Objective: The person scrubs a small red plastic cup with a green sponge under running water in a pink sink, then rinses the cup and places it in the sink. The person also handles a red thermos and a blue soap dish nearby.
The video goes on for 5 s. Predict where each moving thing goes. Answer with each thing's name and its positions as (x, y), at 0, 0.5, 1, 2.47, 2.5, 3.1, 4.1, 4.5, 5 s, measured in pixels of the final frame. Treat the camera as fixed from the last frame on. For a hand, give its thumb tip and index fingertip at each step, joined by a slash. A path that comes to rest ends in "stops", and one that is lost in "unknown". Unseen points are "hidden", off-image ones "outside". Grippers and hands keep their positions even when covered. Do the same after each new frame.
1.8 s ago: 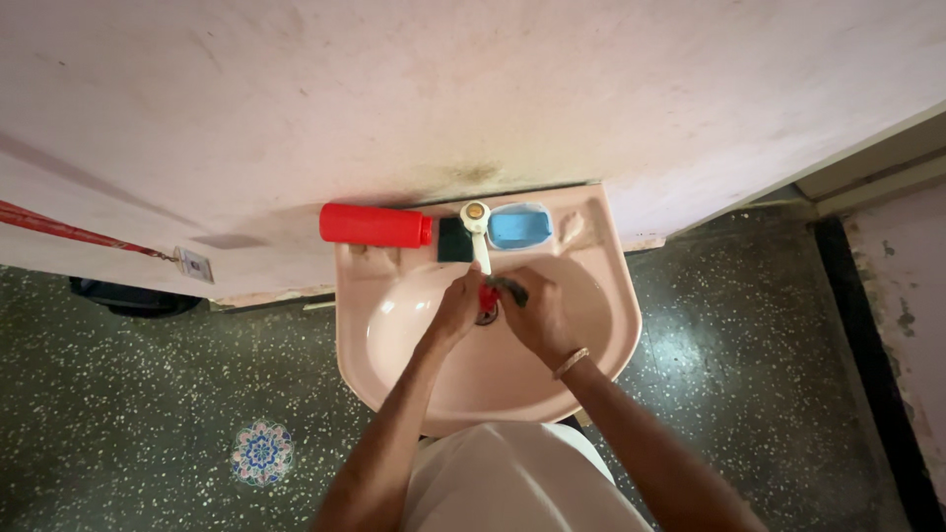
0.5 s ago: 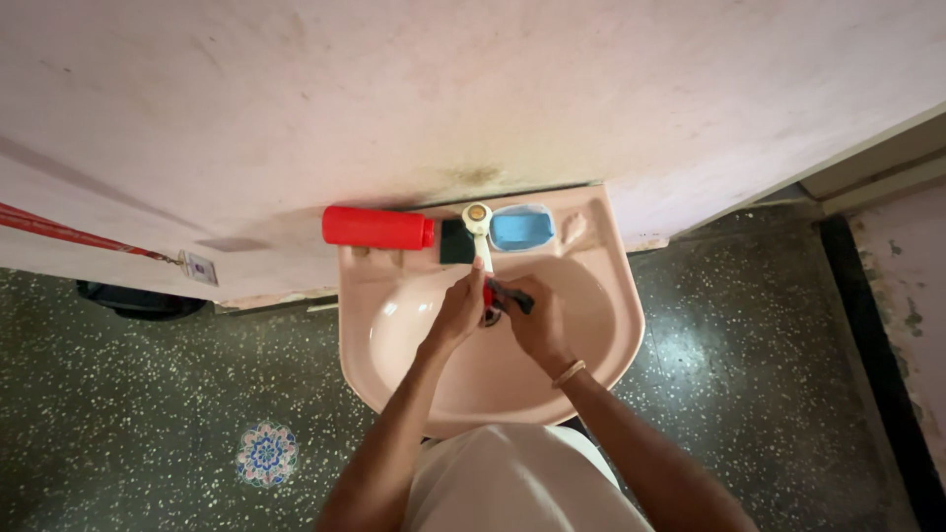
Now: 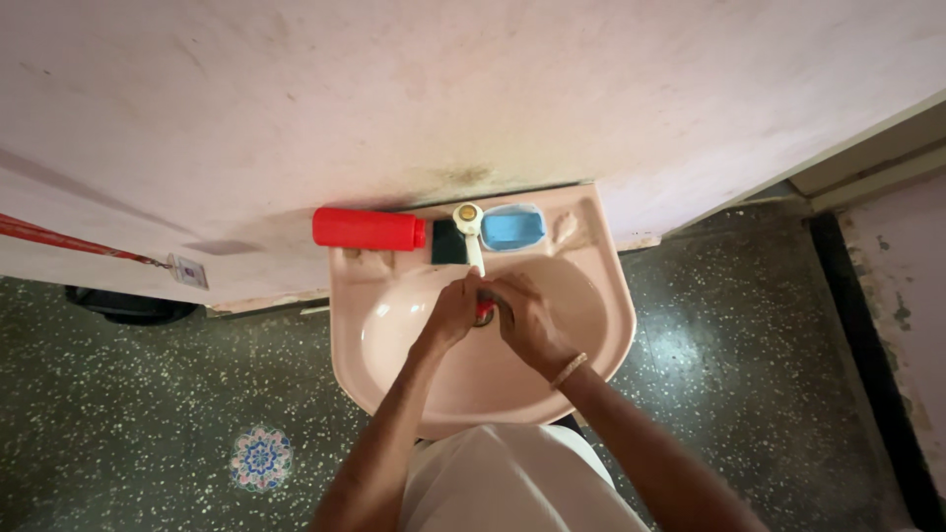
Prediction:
small red plastic cup-like cap: (483, 306) (478, 294) (489, 300) (474, 333) (474, 329) (479, 315) (479, 329) stops
soapy green scrub sponge: (500, 303) (523, 288) (520, 297) (481, 313) (483, 313) (502, 313) (499, 323) (488, 319) (499, 331)
left hand: (471, 267)/(484, 299) (458, 272)/(486, 284) (479, 275)/(481, 288) (460, 299)/(482, 320) (459, 296)/(481, 320) (462, 283)/(465, 305) (471, 295)/(466, 295) (467, 305)/(489, 316) (479, 296)/(474, 300)
right hand: (498, 299)/(486, 284) (517, 285)/(518, 277) (508, 302)/(507, 290) (489, 314)/(486, 311) (489, 312)/(487, 309) (497, 312)/(495, 307) (491, 310)/(493, 318) (502, 323)/(494, 321) (491, 319)/(486, 323)

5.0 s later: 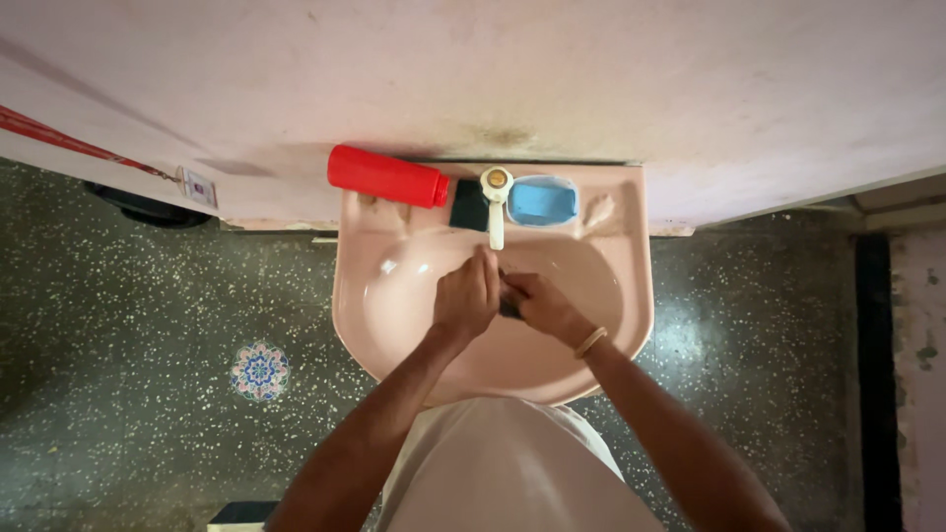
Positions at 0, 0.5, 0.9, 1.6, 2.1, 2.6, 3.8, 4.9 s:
small red plastic cup-like cap: (481, 294) (475, 289) (470, 285) (483, 279) (484, 290) (495, 273) (481, 276) (491, 274)
soapy green scrub sponge: (508, 301) (505, 295) (529, 295) (498, 298) (505, 292) (509, 279) (541, 277) (531, 270)
left hand: (493, 262)/(487, 265) (486, 262)/(487, 274) (450, 255)/(472, 280) (477, 259)/(497, 274) (481, 262)/(498, 280) (479, 251)/(485, 262) (509, 289)/(485, 256) (504, 296)/(492, 258)
right hand: (502, 288)/(496, 291) (507, 294)/(504, 290) (527, 286)/(525, 282) (499, 293)/(503, 277) (510, 283)/(507, 273) (510, 276)/(508, 267) (552, 274)/(548, 261) (522, 269)/(527, 261)

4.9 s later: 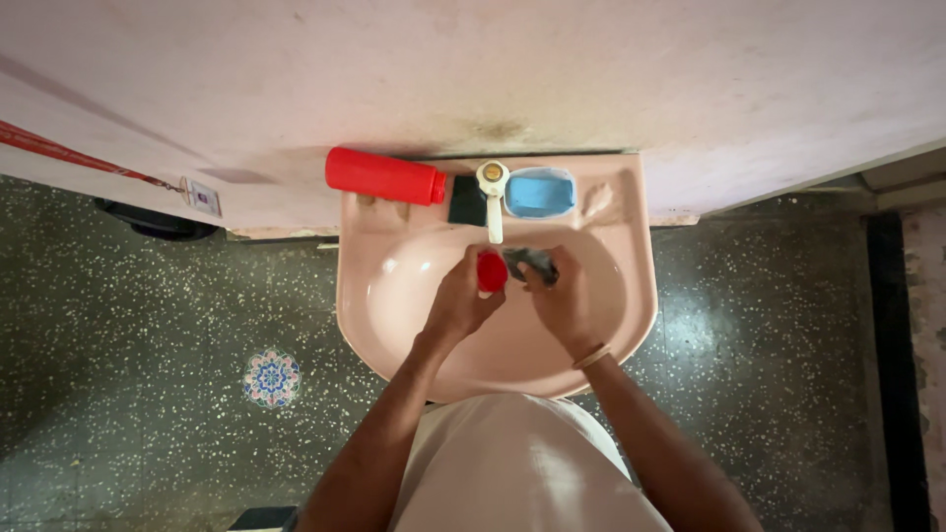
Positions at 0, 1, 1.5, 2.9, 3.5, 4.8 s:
soapy green scrub sponge: (531, 265) (499, 285) (500, 292) (495, 285) (498, 298) (504, 271)
right hand: (521, 264)/(526, 256) (519, 302)/(494, 275) (517, 314)/(487, 274) (498, 298)/(484, 277) (513, 297)/(491, 277) (497, 276)/(498, 264)

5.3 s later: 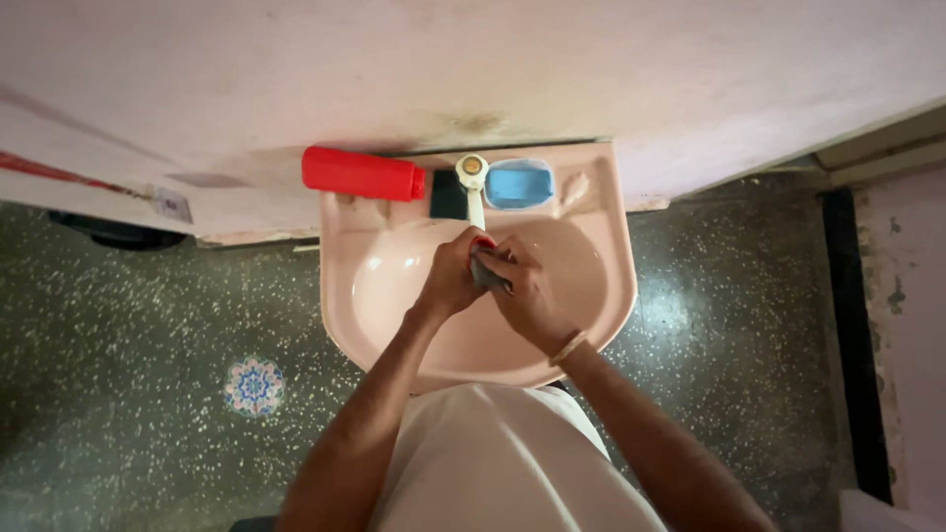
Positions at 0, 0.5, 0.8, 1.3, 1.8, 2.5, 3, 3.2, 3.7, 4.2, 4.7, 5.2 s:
small red plastic cup-like cap: (482, 247) (498, 265) (496, 260) (489, 255) (482, 259) (481, 262) (488, 265) (488, 265) (490, 266) (493, 265) (490, 266) (495, 255)
soapy green scrub sponge: (489, 270) (515, 274) (508, 287) (497, 282) (495, 282) (499, 270) (512, 262) (524, 256) (499, 272) (503, 280) (519, 262) (498, 274)
left hand: (501, 267)/(490, 246) (527, 281)/(511, 254) (522, 282)/(509, 254) (515, 279)/(500, 253) (510, 278)/(497, 251) (499, 281)/(483, 257) (500, 281)/(490, 258) (497, 280)/(488, 255) (508, 287)/(493, 259) (510, 283)/(496, 262) (508, 281)/(498, 250) (513, 277)/(501, 249)
right hand: (489, 280)/(475, 254) (517, 286)/(505, 265) (522, 295)/(496, 274) (510, 285)/(484, 265) (502, 290)/(479, 275) (505, 276)/(492, 264) (510, 271)/(503, 258) (518, 263)/(513, 250) (507, 281)/(496, 270) (512, 283)/(500, 272) (507, 268)/(513, 259) (502, 280)/(492, 264)

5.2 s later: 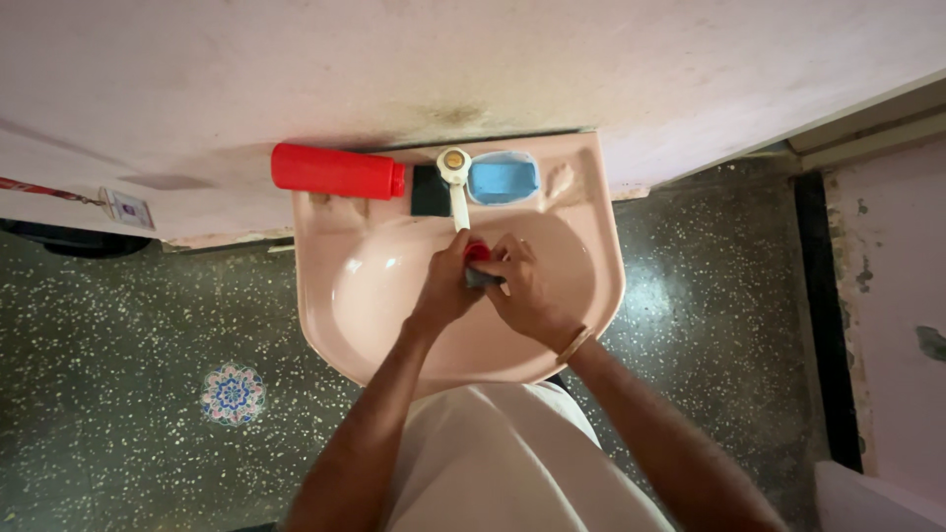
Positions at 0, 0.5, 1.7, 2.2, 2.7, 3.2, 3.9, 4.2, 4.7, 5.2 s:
soapy green scrub sponge: (482, 273) (475, 281) (500, 258) (526, 260) (510, 257) (487, 265) (481, 265) (511, 235) (521, 250) (497, 256)
left hand: (497, 275)/(483, 248) (485, 274)/(477, 256) (477, 272)/(472, 249) (493, 281)/(465, 245) (493, 280)/(472, 247) (501, 282)/(476, 245) (496, 284)/(481, 253) (498, 291)/(469, 255) (496, 279)/(465, 255) (490, 283)/(475, 250)
right hand: (487, 280)/(475, 264) (483, 289)/(477, 276) (500, 262)/(496, 253) (508, 264)/(511, 261) (493, 259)/(504, 251) (481, 270)/(479, 254) (479, 272)/(477, 253) (498, 248)/(500, 242) (514, 250)/(513, 247) (489, 262)/(488, 244)

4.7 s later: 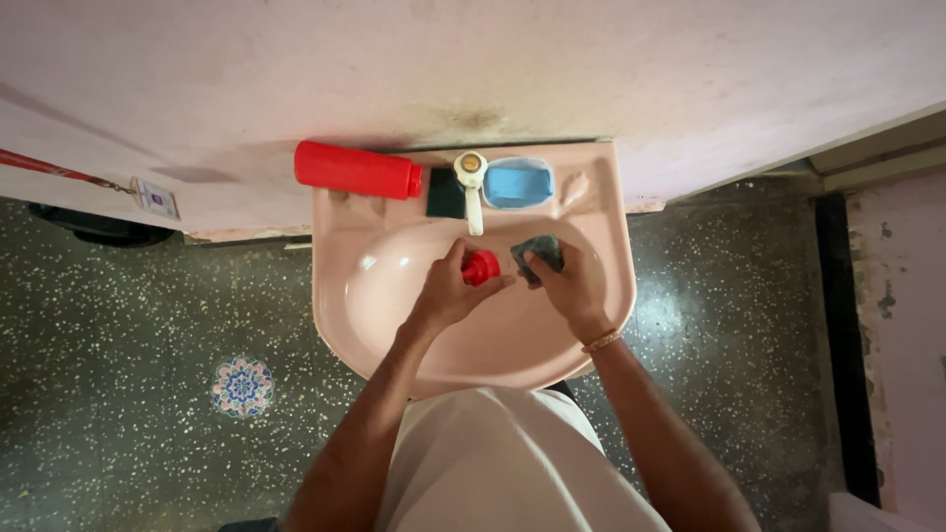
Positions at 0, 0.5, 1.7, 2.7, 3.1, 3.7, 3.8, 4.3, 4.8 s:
soapy green scrub sponge: (537, 256) (513, 260) (507, 276) (504, 269) (483, 259) (503, 252) (514, 246) (496, 262) (490, 259)
left hand: (510, 283)/(481, 257) (504, 286)/(491, 253) (490, 280)/(486, 256) (495, 295)/(466, 252) (494, 288)/(458, 240) (490, 301)/(462, 254) (482, 300)/(457, 250) (489, 289)/(459, 244) (489, 281)/(455, 240)
right hand: (529, 255)/(528, 252) (505, 265)/(504, 247) (501, 276)/(495, 266) (500, 268)/(495, 259) (494, 258)/(486, 250) (498, 254)/(498, 248) (506, 241)/(508, 239) (499, 274)/(475, 259) (497, 272)/(474, 256)

